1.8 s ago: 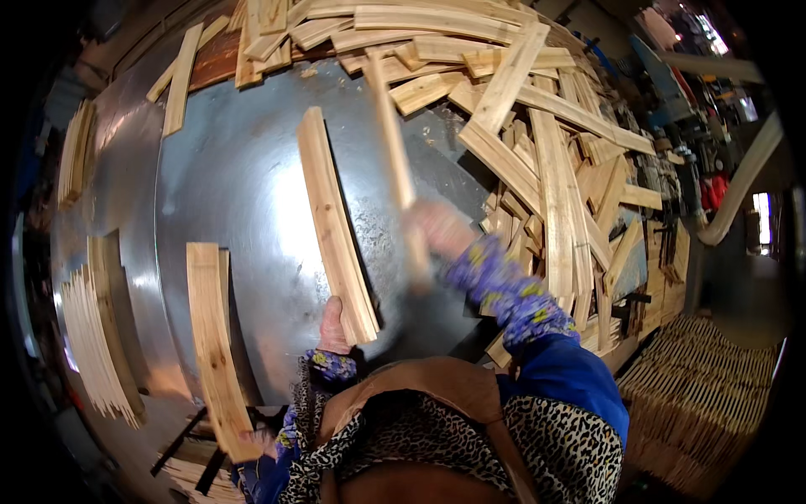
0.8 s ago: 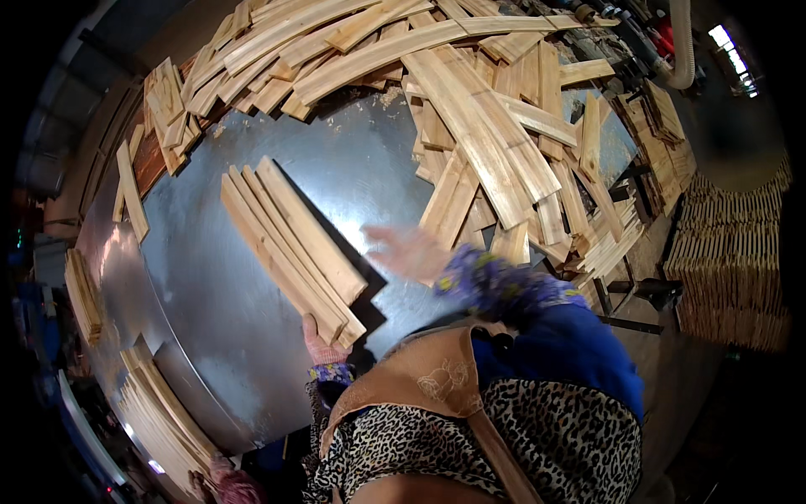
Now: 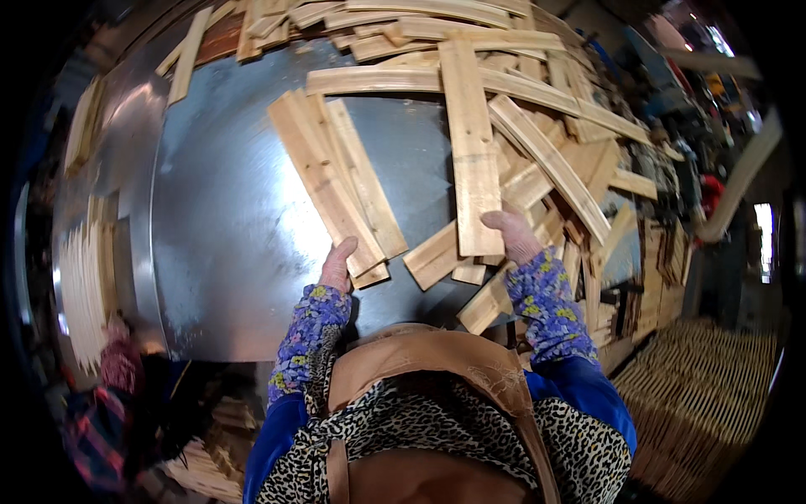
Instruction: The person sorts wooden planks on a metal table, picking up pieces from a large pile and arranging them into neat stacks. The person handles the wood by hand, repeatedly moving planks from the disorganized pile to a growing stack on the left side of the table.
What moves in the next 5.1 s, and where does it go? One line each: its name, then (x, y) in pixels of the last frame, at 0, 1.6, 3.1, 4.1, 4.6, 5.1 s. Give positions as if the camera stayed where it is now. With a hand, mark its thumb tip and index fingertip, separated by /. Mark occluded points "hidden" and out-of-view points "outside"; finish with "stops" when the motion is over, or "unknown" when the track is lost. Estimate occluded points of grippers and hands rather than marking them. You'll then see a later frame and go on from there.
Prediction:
bundle of pale wooden planks: (325, 189) (229, 252) (236, 253) (206, 267) (205, 271) (201, 254)
pale wooden plank: hidden hidden (291, 227) (242, 271) (243, 263) (234, 207)
left hand: (351, 238)/(356, 232) (260, 327)/(227, 324) (279, 317)/(233, 288) (207, 328)/(182, 307) (222, 335)/(209, 317) (260, 316)/(224, 288)
right hand: (484, 216)/(475, 200) (276, 321)/(275, 307) (282, 242)/(302, 207) (234, 268)/(242, 261) (239, 262)/(245, 264) (228, 236)/(233, 238)

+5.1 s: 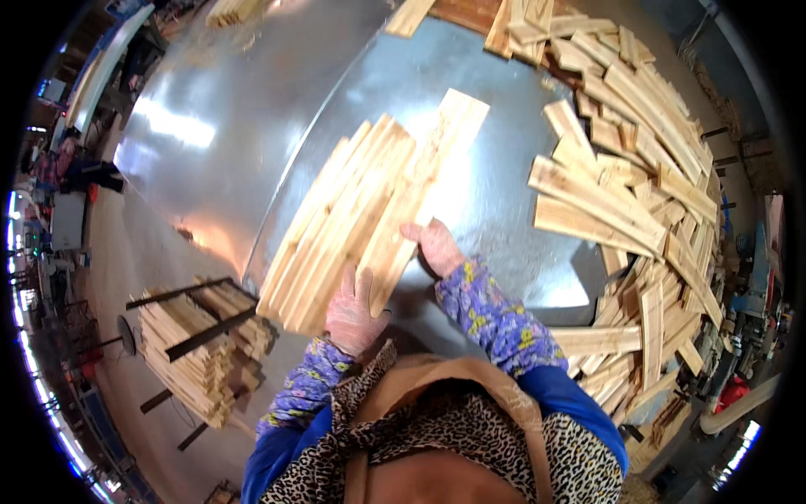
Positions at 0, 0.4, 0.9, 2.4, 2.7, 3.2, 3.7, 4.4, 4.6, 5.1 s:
long pale wooden plank: (411, 15) outside outside (401, 4) stops
knotted wooden plank: hidden hidden hidden (622, 313) (611, 271) (612, 195) stops
bundle of pale wooden planks: hidden hidden hidden hidden (668, 343) (664, 312) (558, 294) (532, 299) (528, 290) (538, 296)
pale wooden plank: hidden hidden hidden hidden hidden (571, 351) (571, 351) (592, 359) (596, 344) (534, 288)
left hand: (386, 313)/(364, 268) (400, 68)/(384, 40) (386, 30)/(366, 14) (498, 358)/(516, 320) (537, 355)/(556, 325) (569, 341)/(570, 307) (522, 285)/(538, 308) (500, 291)/(520, 314) (495, 283)/(507, 304) (504, 302)/(519, 308)
right hand: (403, 222)/(397, 220) (585, 188)/(605, 165) (577, 198)/(599, 178) (592, 350)/(611, 342) (603, 356)/(624, 348) (651, 322)/(665, 310) (628, 340)/(653, 317) (596, 340)/(624, 341) (608, 338)/(624, 326) (640, 325)/(658, 308)

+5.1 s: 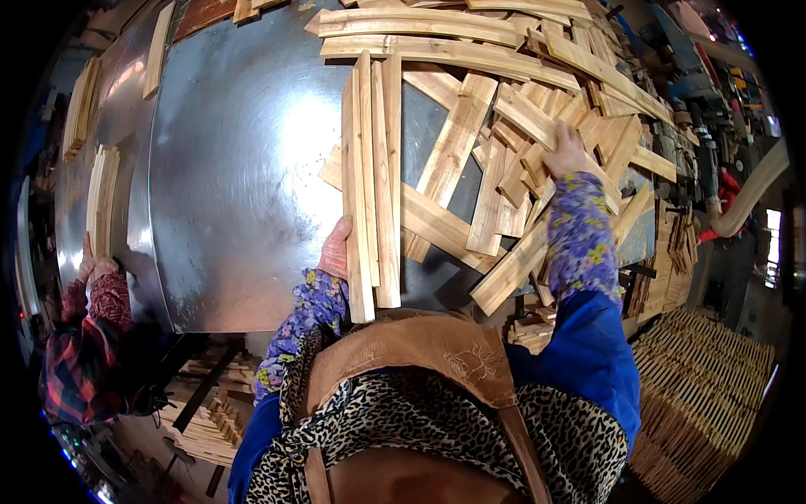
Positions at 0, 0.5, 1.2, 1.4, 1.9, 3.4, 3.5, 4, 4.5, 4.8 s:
bundle of pale wooden planks: (370, 186) (373, 192) (203, 231) (207, 226) (209, 249) (110, 246) stops
pale wooden plank: (554, 145) (397, 182) (292, 207) (244, 197) hidden hidden hidden hidden hidden hidden
knotted wooden plank: hidden hidden (397, 182) (397, 182) (327, 209) (289, 61) (278, 97) (248, 187) (243, 146) (276, 9)
pale wooden plank: hidden hidden hidden hidden hidden (265, 79) (265, 79) (265, 79) (274, 51) (305, 73)
left hand: (344, 214)/(376, 210) (349, 219)/(382, 212) (269, 277)/(222, 264) (279, 279)/(229, 260) (260, 282)/(240, 264) (144, 266)/(176, 239) (152, 265)/(179, 234) (168, 264)/(187, 235) (244, 234)/(231, 209) (246, 92)/(232, 64)
right hand: (548, 152)/(557, 122) (399, 137)/(395, 154) (274, 201)/(286, 184) (255, 228)/(264, 201) (358, 223)/(383, 186) (341, 98)/(335, 79) (324, 138)/(319, 117) (278, 167)/(294, 163) (325, 63)/(323, 75) (356, 128)/(360, 132)

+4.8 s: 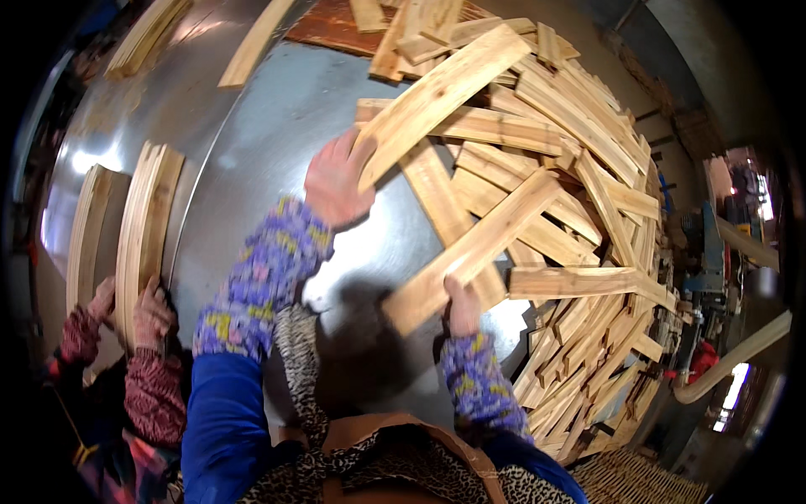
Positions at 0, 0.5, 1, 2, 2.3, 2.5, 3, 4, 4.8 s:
knotted wooden plank: (435, 98) (434, 123) hidden hidden hidden hidden hidden hidden hidden
pale wooden plank: (472, 252) (476, 281) (339, 288) (348, 363) (338, 349) (338, 357) (329, 319) (124, 272) (124, 272)
tan wooden plank: (447, 214) (447, 214) (447, 214) (335, 308) (353, 297) hidden hidden hidden hidden
brown-streaked wooden plank: hidden (539, 246) (539, 246) (516, 270) (373, 414) (352, 397) hidden hidden hidden
tan wooden plank: hidden hidden hidden hidden hidden hidden hidden (456, 192) (370, 287)
pale wooden plank: hidden hidden hidden hidden hidden hidden (542, 304) (567, 277) (522, 312)
left hand: (367, 187)/(367, 142) (379, 179)/(374, 125) (334, 362)/(316, 334) (313, 354)/(345, 335) (327, 351)/(344, 343) (326, 358)/(307, 342) (339, 361)/(304, 322) (210, 360)/(191, 341) (363, 343)/(339, 309)
right hand: (449, 277)/(444, 276) (432, 334)/(430, 318) (365, 318)/(382, 289) (476, 261)/(496, 249) (374, 362)/(385, 333) (345, 383)/(356, 349) (512, 328)/(544, 304) (472, 289)/(512, 256) (474, 331)/(510, 314)

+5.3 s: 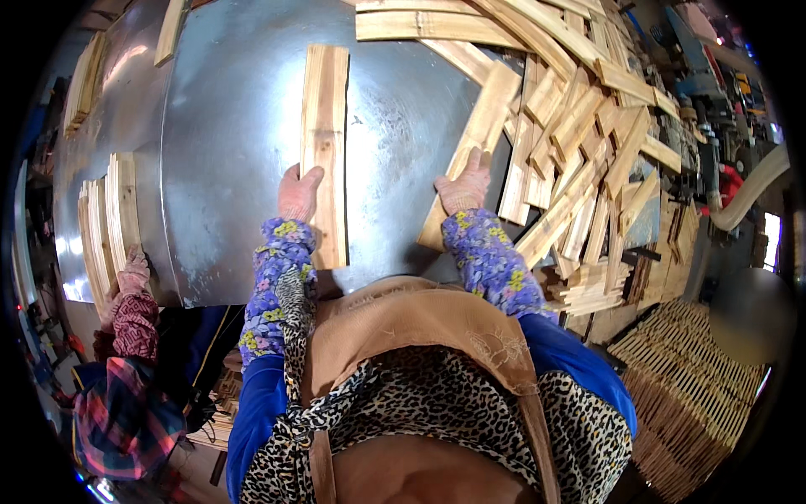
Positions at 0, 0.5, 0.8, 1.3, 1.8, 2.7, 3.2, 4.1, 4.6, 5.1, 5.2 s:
tan wooden plank: (324, 157) (345, 106) (371, 52) (326, 116) (288, 180) (291, 201) (242, 172) (181, 159) stops
yellowish wooden plank: (472, 151) (356, 130) (373, 107) (338, 144) hidden hidden hidden hidden hidden hidden hidden
pale wooden plank: hidden (527, 0) (521, 4) (484, 92) (467, 131) (361, 164) hidden hidden hidden hidden hidden
tan wooden plank: hidden hidden hidden (515, 100) (515, 100) (515, 100) (512, 97) (201, 160) (160, 141) stops
knotted wooden plank: hidden hidden hidden (432, 142) (399, 212) (399, 212) (399, 212) (399, 212) (451, 170) (352, 86) (358, 80)
bunch of wide wooden planks: (422, 25) (422, 25) (422, 25) (422, 25) (422, 25) (422, 25) (422, 25) (422, 25) (422, 25) (435, 16) (436, 16)
left hand: (316, 171)/(311, 170) (313, 153)/(343, 146) (336, 153)/(357, 149) (293, 194)/(314, 191) (300, 216)/(326, 207) (311, 203)/(345, 193) (298, 246)/(260, 231) (286, 223)/(287, 211) (376, 241)/(357, 216) (347, 196)/(320, 166) (354, 189)/(330, 161)
right hand: (439, 175)/(474, 145) (425, 87)/(429, 61) (512, 20)/(542, 4) (441, 164)/(443, 138) (456, 189)/(483, 156) (370, 160)/(386, 152) (487, 164)/(521, 137) (224, 175)/(231, 168) (467, 156)/(481, 157) (491, 16)/(504, 1) (483, 16)/(488, 0)

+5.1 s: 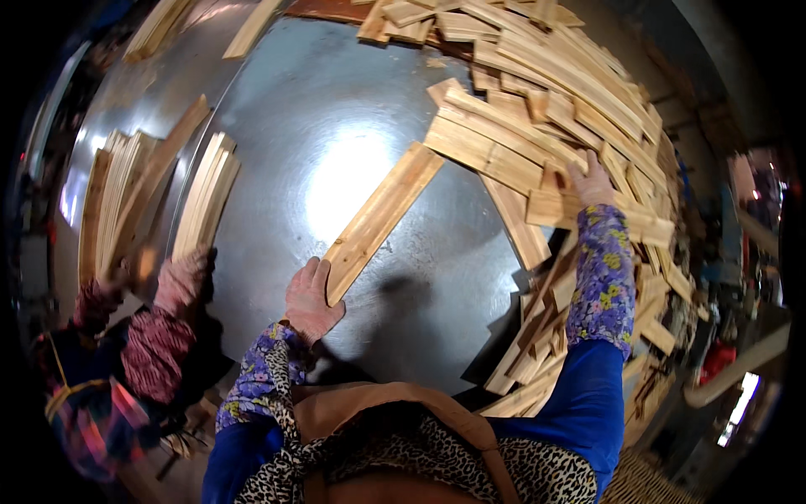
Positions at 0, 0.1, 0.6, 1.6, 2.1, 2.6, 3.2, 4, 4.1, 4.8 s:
knotted wooden plank: (382, 220) (390, 218) (259, 299) (388, 263) (331, 266) (338, 284) (246, 320) (206, 329) (221, 321) (305, 343)
bunch of wide wooden planks: (504, 145) (505, 145) (428, 264) (436, 312) (400, 324) (400, 324) (400, 324) (378, 246) (388, 261) (353, 291)
tan wooden plank: hidden hidden hidden (583, 283) (523, 246) (481, 282) (281, 304) (251, 305) (262, 298) hidden
left hand: (338, 302)/(323, 262) (346, 301)/(335, 262) (258, 347)/(297, 324) (374, 311)/(357, 288) (323, 269)/(343, 285) (335, 272)/(371, 285) (265, 279)/(318, 277) (243, 272)/(297, 277) (251, 274)/(303, 275) (302, 291)/(337, 279)
right hand: (559, 165)/(579, 150) (551, 161)/(563, 142) (427, 249)/(442, 222) (442, 273)/(460, 259) (538, 213)/(572, 227) (482, 269)/(504, 257) (432, 267)/(440, 247) (408, 259)/(422, 221) (381, 215)/(386, 216) (367, 303)/(374, 291)

